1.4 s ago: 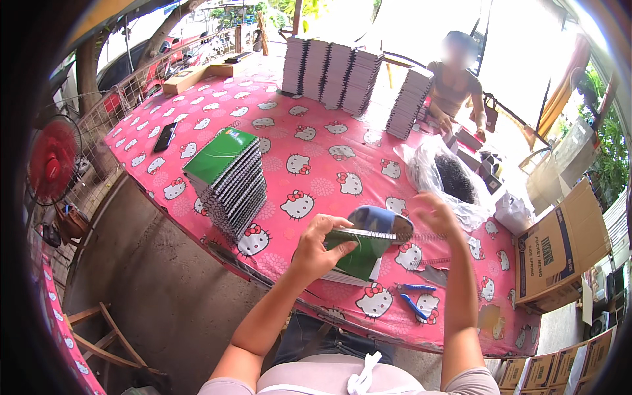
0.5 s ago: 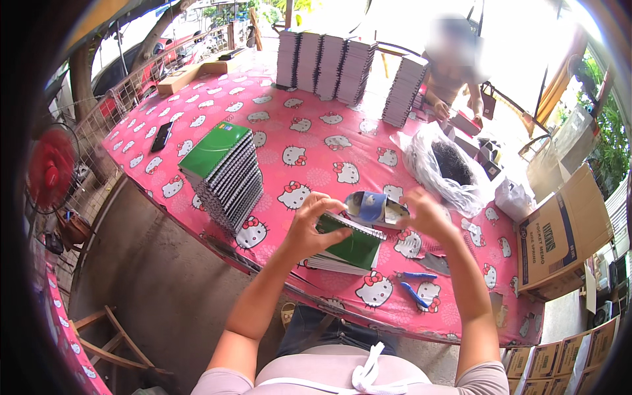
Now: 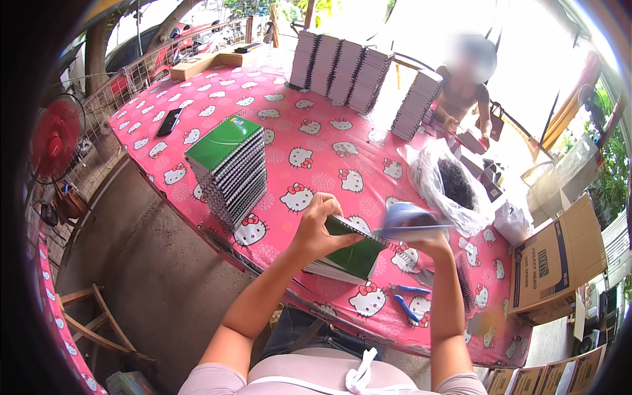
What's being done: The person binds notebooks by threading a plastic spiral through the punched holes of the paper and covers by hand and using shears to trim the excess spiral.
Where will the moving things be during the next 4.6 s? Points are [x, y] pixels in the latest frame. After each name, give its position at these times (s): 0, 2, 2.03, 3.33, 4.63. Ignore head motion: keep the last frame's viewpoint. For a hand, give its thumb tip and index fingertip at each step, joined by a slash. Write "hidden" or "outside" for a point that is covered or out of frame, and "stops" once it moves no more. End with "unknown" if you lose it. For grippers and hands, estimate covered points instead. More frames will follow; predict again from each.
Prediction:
blue slipper: [413, 223] [370, 221] stops
blue-handled shears: [407, 299] [366, 291] [359, 289] [415, 295] [415, 295]
green notebook: [354, 247] [344, 245] [342, 245] [220, 138] [220, 138]
green notebook: hidden [321, 233] [321, 233] [352, 245] [349, 246]
left hand: [358, 236]/[338, 217] [346, 276]/[349, 267] [347, 277]/[349, 269] [333, 249]/[332, 215] [357, 251]/[357, 241]
right hand: [405, 228]/[403, 213] [366, 303]/[367, 285] [369, 304]/[364, 290] [359, 254]/[374, 243] [444, 288]/[436, 279]

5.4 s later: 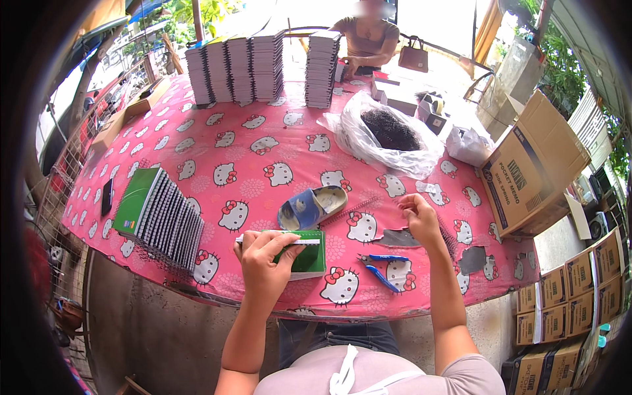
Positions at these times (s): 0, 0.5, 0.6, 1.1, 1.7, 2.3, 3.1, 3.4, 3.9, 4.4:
black plastic spiral: [387, 202] [345, 208] [345, 208] [345, 208] [345, 208] [345, 208] [345, 208] [345, 208] hidden hidden
black plastic spiral: hidden hidden hidden [399, 239] [345, 235] [346, 233] [339, 237] [335, 240] [343, 242] [344, 239]
right hand: [408, 213]/[403, 202] [380, 232]/[373, 218] [371, 233]/[366, 216] [400, 250]/[405, 236] [341, 239]/[338, 226] [340, 239]/[338, 229] [330, 239]/[331, 231] [340, 222]/[334, 219] [385, 218]/[378, 212] [357, 210]/[346, 194]

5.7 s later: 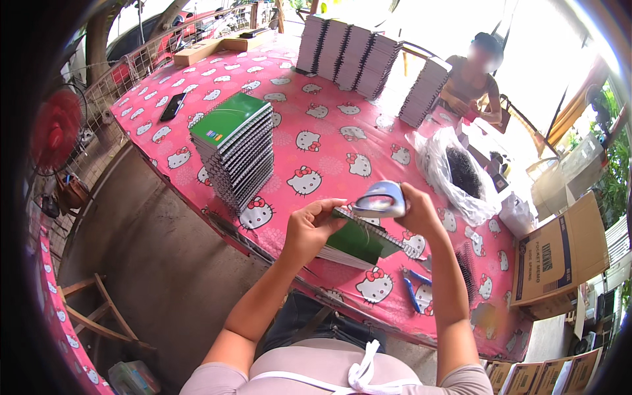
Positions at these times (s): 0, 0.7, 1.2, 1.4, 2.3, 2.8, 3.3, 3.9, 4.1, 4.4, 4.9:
blue slipper: [380, 200] [401, 216] [401, 216] [401, 216] [401, 216] [399, 213] [398, 202] stops
blue-handled shears: [413, 285] [409, 286] [382, 274] [383, 277] [414, 288] [423, 287] stops
green notebook: [362, 238] [352, 230] [354, 230] [356, 230] [270, 131] [240, 124] [230, 116] stops
green notebook: hidden [328, 223] [328, 223] [328, 223] [328, 223] [328, 223] [328, 223] [367, 228] [353, 236] [360, 239] [364, 238]
black plastic spiral: [387, 237] [372, 238] [374, 239] [373, 237] [278, 124] hidden hidden hidden hidden hidden hidden
left hand: [343, 222]/[344, 201] [362, 262]/[363, 250] [363, 259]/[363, 247] [362, 259]/[363, 245] [238, 133]/[235, 123] [277, 91]/[282, 89] [278, 84]/[289, 68] [341, 231]/[348, 197] [345, 231]/[356, 206] [367, 242]/[367, 233] [374, 242]/[372, 230]
right hand: [396, 213]/[396, 196] [404, 293]/[419, 273] [375, 288]/[391, 264] [375, 289]/[390, 266] [407, 291]/[419, 273] [414, 233]/[417, 222] [385, 233]/[394, 220] [374, 239]/[387, 230] [360, 241]/[374, 230] [429, 244]/[435, 237] [439, 245]/[439, 236]

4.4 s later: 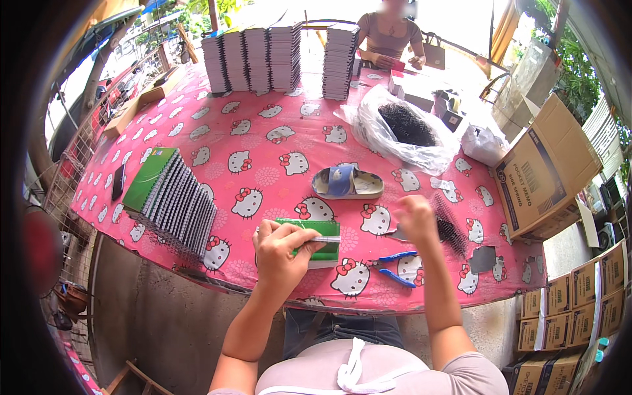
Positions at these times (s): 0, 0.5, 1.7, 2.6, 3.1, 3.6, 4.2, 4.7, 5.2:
blue slipper: [348, 183] [348, 183] [348, 183] [348, 183] [343, 182] [387, 179] [332, 183] [352, 186] [324, 206]
green notebook: [310, 242] [313, 240] [309, 240] [308, 241] [315, 238] [321, 240] [313, 237] [318, 235] [332, 223]
black plastic spiral: hidden [398, 215] [352, 234] [342, 233] hidden hidden hidden hidden hidden
left hand: [319, 242]/[315, 234] [325, 240]/[317, 230] [319, 242]/[317, 229] [320, 240]/[320, 227] [327, 243]/[318, 226] [338, 237]/[324, 223] [304, 223]/[297, 207] [298, 216]/[296, 202] [303, 222]/[301, 207]
right hand: [396, 214]/[399, 204] [399, 215]/[395, 205] [338, 242]/[344, 227] [333, 239]/[339, 229] [364, 194]/[363, 177] [370, 206]/[363, 186] [354, 184]/[350, 169] [348, 179]/[343, 165] [361, 179]/[360, 165]

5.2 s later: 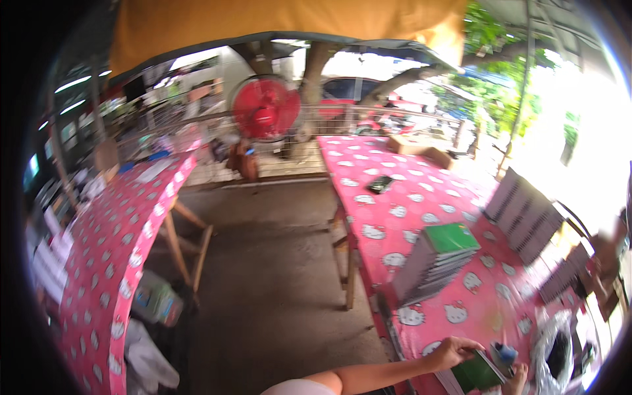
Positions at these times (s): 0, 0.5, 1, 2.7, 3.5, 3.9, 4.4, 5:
green notebook: [479, 371] [474, 376] [469, 380] [445, 239] [450, 237] stops
green notebook: [441, 380] [441, 380] [441, 380] [441, 380] [447, 377] [451, 375] [447, 378] [451, 370]
left hand: [473, 355]/[483, 346] [473, 367]/[482, 359] [471, 365]/[478, 361] [422, 223]/[423, 220] [452, 336]/[458, 316] [456, 360]/[471, 333] [452, 352]/[458, 321] [458, 353]/[475, 329]
right hand: [511, 362]/[520, 354] [483, 369]/[493, 362] [482, 367]/[480, 361] [479, 227]/[473, 234] [470, 384]/[474, 383] [473, 382]/[485, 379] [478, 385]/[488, 381] [477, 376]/[486, 377]

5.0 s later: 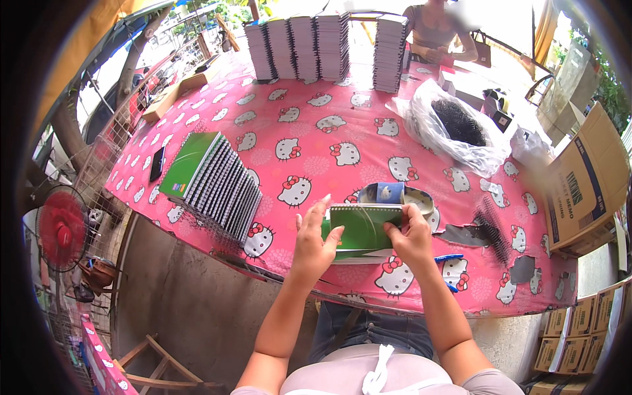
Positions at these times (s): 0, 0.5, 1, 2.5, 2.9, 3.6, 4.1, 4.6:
blue slipper: [396, 198] [396, 198] [396, 198] [396, 198] [396, 198] [404, 186] [405, 200] [416, 182]
black plastic spiral: hidden hidden hidden [418, 222] [409, 232] [421, 234] [416, 238] [397, 227]
left hand: [337, 228]/[323, 195] [342, 240]/[333, 209] [372, 234]/[368, 228] [378, 234]/[374, 227] [379, 235]/[374, 225] [379, 235]/[375, 220] [381, 236]/[371, 220] [345, 222]/[336, 204]
right hand: [387, 224]/[397, 215] [371, 240]/[380, 225] [440, 229]/[452, 216] [412, 228]/[407, 218] [403, 233]/[404, 221] [421, 207]/[422, 187] [420, 206]/[414, 188] [400, 206]/[392, 191]

